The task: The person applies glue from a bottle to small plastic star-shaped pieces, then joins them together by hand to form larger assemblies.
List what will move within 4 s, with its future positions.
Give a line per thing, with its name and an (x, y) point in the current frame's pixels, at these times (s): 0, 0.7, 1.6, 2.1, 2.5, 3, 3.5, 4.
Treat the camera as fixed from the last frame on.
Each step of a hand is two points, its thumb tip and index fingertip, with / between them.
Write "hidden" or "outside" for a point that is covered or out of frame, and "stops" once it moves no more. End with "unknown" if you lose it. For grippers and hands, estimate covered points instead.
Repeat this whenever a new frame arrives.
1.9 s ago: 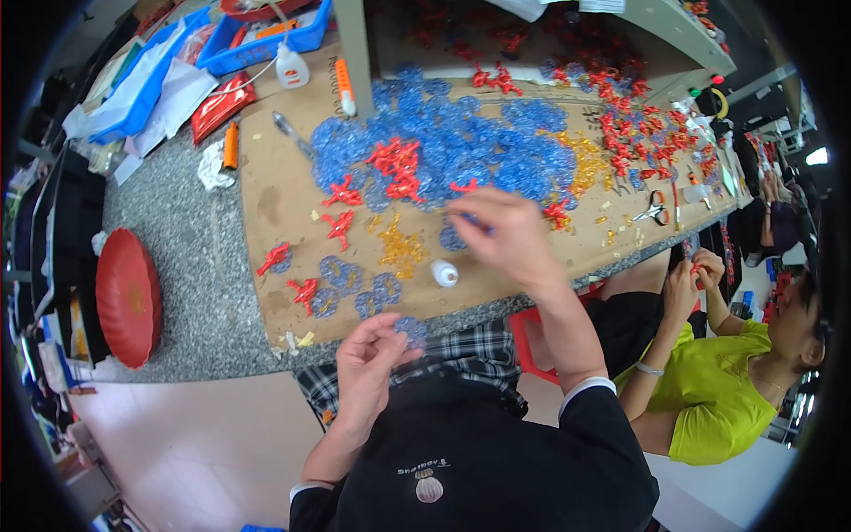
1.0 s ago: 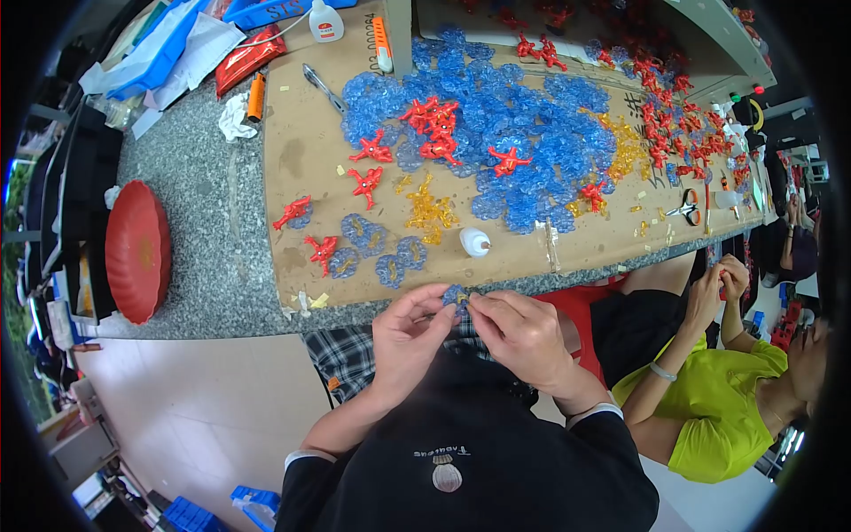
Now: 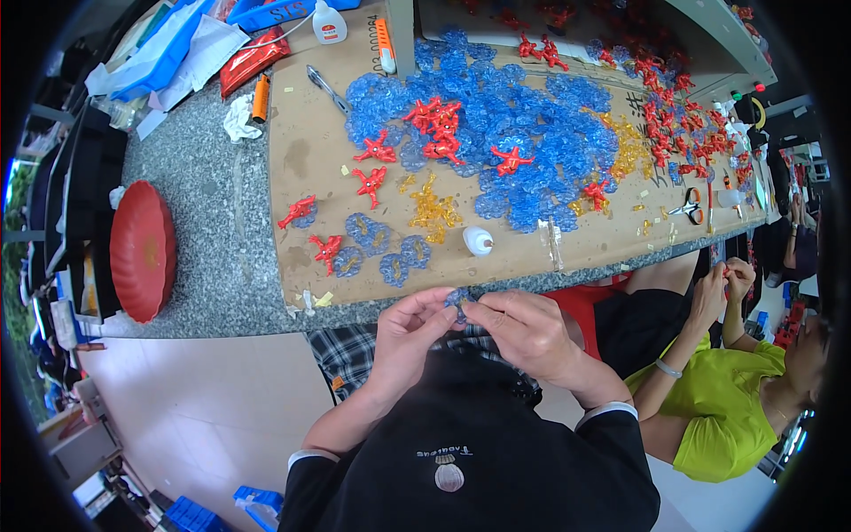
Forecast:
small white glue bottle: (477, 241) (477, 241) (477, 241) (477, 241) (522, 252) (476, 287) (472, 324) (473, 324)
translucent blue plastic ring: (457, 305) (456, 306) (453, 303) (449, 278) (453, 257) stops
red star-shaped plastic figure: (326, 250) (326, 250) (326, 250) (326, 250) (326, 250) (325, 253) (390, 306) (395, 305)
left hand: (448, 312)/(451, 289) (447, 313)/(450, 291) (450, 310)/(453, 285) (445, 284)/(443, 265) (425, 270)/(420, 249) (333, 265)/(315, 249) (376, 305)/(397, 281) (382, 302)/(404, 279)
right hand: (484, 322)/(475, 304) (476, 317)/(469, 304) (479, 322)/(464, 304) (492, 274)/(503, 242) (514, 262)/(519, 238) (468, 298)/(477, 260) (454, 338)/(463, 297) (455, 337)/(463, 297)

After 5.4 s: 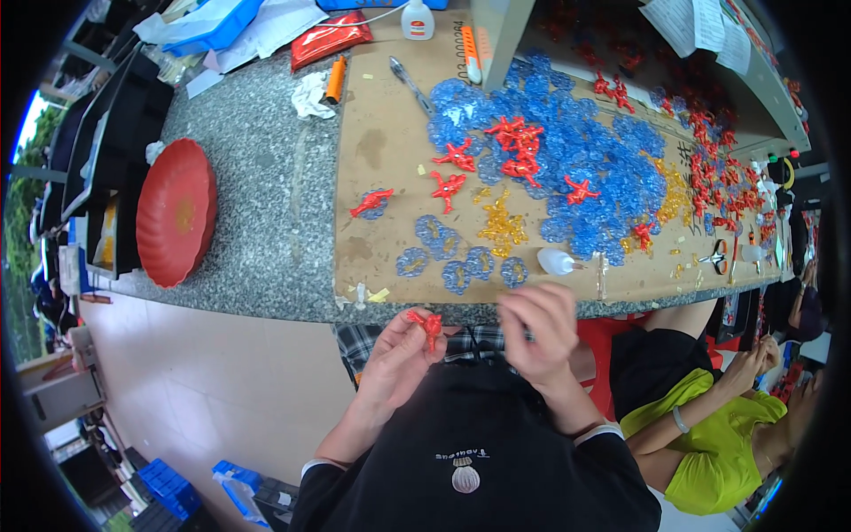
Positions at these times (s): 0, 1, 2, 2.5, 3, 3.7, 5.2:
red star-shaped plastic figure: (428, 326) (388, 302) (426, 310) (443, 321) (450, 322) (447, 332) (380, 242)
translucent blue plastic ring: (428, 227) hidden (464, 297) (482, 321) (480, 324) (476, 344) (380, 237)
left hand: (414, 328)/(424, 313) (381, 304)/(389, 288) (418, 311)/(433, 295) (443, 323)/(440, 312) (446, 320)/(450, 313) (455, 334)/(452, 320) (463, 197)/(455, 181)
right hand: (515, 299)/(529, 287) (420, 233)/(419, 215) (467, 314)/(455, 287) (482, 320)/(471, 305) (480, 321)/(470, 306) (469, 347)/(475, 326) (540, 274)/(566, 246)

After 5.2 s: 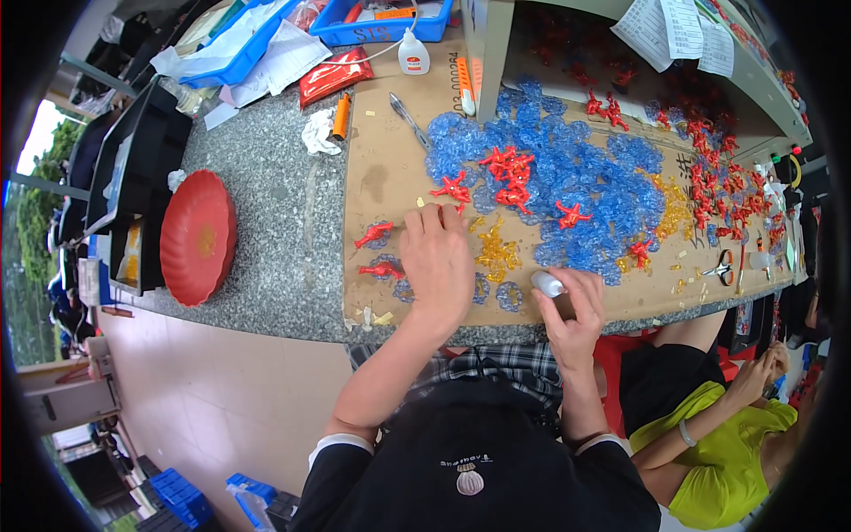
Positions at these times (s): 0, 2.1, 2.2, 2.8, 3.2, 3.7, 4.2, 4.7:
small white glue bottle: (547, 283) (510, 349) (510, 347) (436, 226) (430, 231) stops
red star-shaped plastic figure: hidden (446, 324) (444, 324) (402, 338) (379, 336) (383, 328) (412, 347) (427, 357)
translucent blue plastic ring: (404, 290) (404, 290) (404, 290) (404, 290) (404, 290) (414, 310) (444, 333) (452, 356)
left hand: (462, 226)/(453, 212) (440, 331)/(442, 297) (439, 331)/(442, 298) (400, 346)/(404, 328) (375, 342)/(379, 326) (384, 334)/(383, 317) (411, 354)/(409, 336) (426, 364)/(424, 344)
right hand: (537, 297)/(561, 269) (496, 357)/(507, 328) (495, 356)/(508, 326) (434, 241)/(435, 213) (429, 299)/(425, 284) (426, 322)/(424, 299) (451, 345)/(444, 319) (460, 369)/(451, 338)

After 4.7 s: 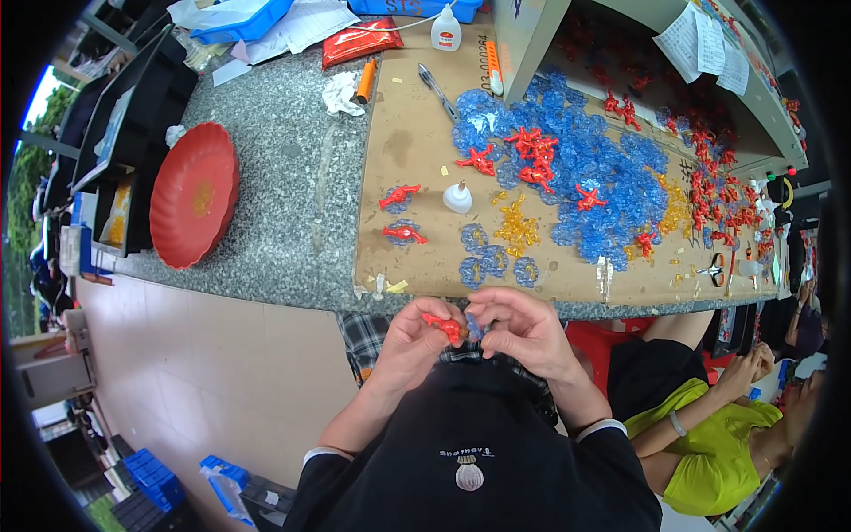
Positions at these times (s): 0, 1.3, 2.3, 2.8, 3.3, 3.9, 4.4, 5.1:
small white glue bottle: (457, 197) (457, 197) (460, 197) (571, 272) (556, 282) (583, 282) (556, 322) (544, 319)
red star-shaped plastic figure: (445, 327) (461, 338) (385, 250) stops
translucent blue plastic ring: (475, 326) (479, 355) (385, 245) stops
red star-shaped plastic figure: (477, 161) (477, 161) (477, 161) (477, 161) (477, 161) (490, 173) (456, 292) (459, 297)
left hand: (444, 335)/(443, 314) (463, 346)/(460, 338) (393, 259)/(374, 242) (476, 285)/(469, 259) (481, 286)/(466, 262) (492, 177)/(489, 160) (436, 283)/(461, 264) (441, 287)/(468, 271)
right hand: (480, 340)/(472, 308) (479, 359)/(484, 339) (457, 216)/(474, 184) (551, 278)/(564, 252) (539, 288)/(546, 262) (562, 289)/(573, 260) (525, 337)/(546, 298) (519, 329)/(534, 295)

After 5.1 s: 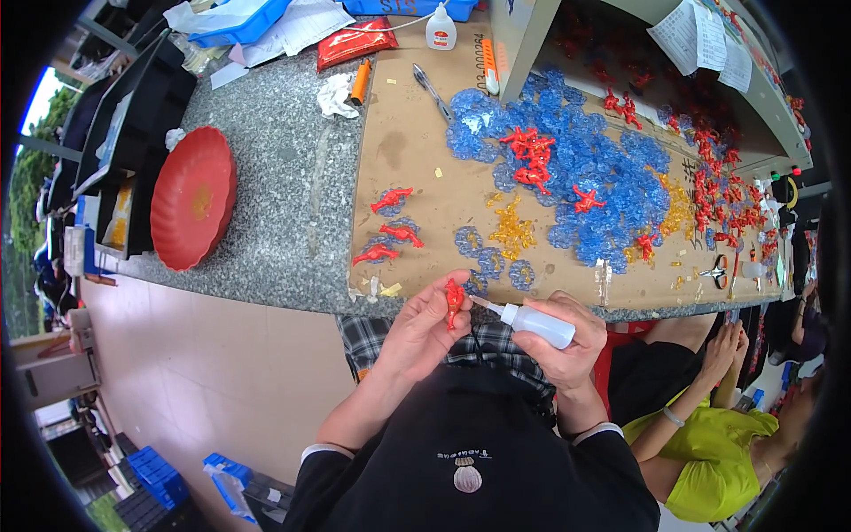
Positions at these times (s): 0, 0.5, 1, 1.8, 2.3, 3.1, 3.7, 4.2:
small white glue bottle: (537, 325) (563, 318) (561, 264) stops
red star-shaped plastic figure: (453, 301) (460, 302) (440, 312) (444, 310) (461, 335) (468, 339) (471, 340) (438, 280)
translucent blue plastic ring: (475, 283) (475, 283) (475, 283) (473, 308) (497, 345) (486, 359) (484, 361) (426, 263)
left hand: (434, 290)/(462, 274) (445, 297)/(470, 275) (421, 310)/(437, 300) (439, 316)/(447, 300) (459, 341)/(460, 326) (471, 349)/(471, 344) (471, 347)/(475, 346) (430, 289)/(437, 268)
right hand: (512, 334)/(528, 300) (533, 329)/(553, 295) (550, 276)/(571, 257) (481, 329)/(485, 308) (494, 350)/(491, 327) (485, 365)/(492, 344) (482, 366)/(492, 348) (512, 337)/(527, 307)

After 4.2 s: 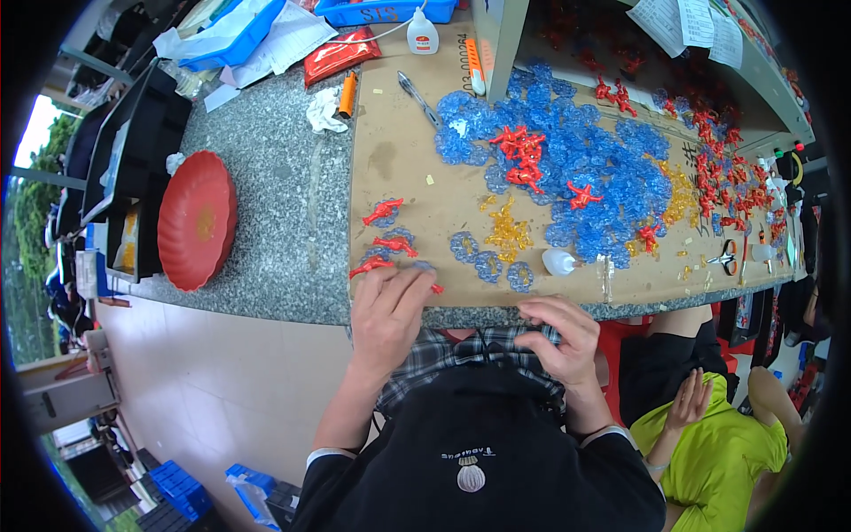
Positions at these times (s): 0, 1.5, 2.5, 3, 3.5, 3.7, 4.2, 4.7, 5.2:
small white glue bottle: (558, 262) (568, 294) (539, 337) (565, 325) (564, 263) stops
red star-shaped plastic figure: (433, 287) (411, 264) stops
red star-shaped plastic figure: hidden (508, 300) (462, 312) (467, 314) (451, 315) (447, 317) (430, 323) (469, 321) (488, 333)
translucent blue plastic ring: (464, 246) (464, 246) (464, 246) (464, 246) (464, 246) (464, 246) (468, 262) (512, 334) (513, 340)
left hand: (428, 295)/(433, 275) (494, 310)/(500, 282) (444, 305)/(475, 295) (451, 309)/(476, 298) (440, 316)/(453, 305) (436, 319)/(449, 307) (420, 324)/(435, 310) (464, 331)/(474, 310) (488, 343)/(485, 323)
right hand: (513, 340)/(526, 309) (557, 300)/(568, 266) (516, 348)/(530, 312) (536, 337)/(553, 304) (554, 275)/(573, 258) (550, 298)/(563, 285) (479, 275)/(469, 248) (507, 340)/(502, 310) (512, 347)/(506, 320)

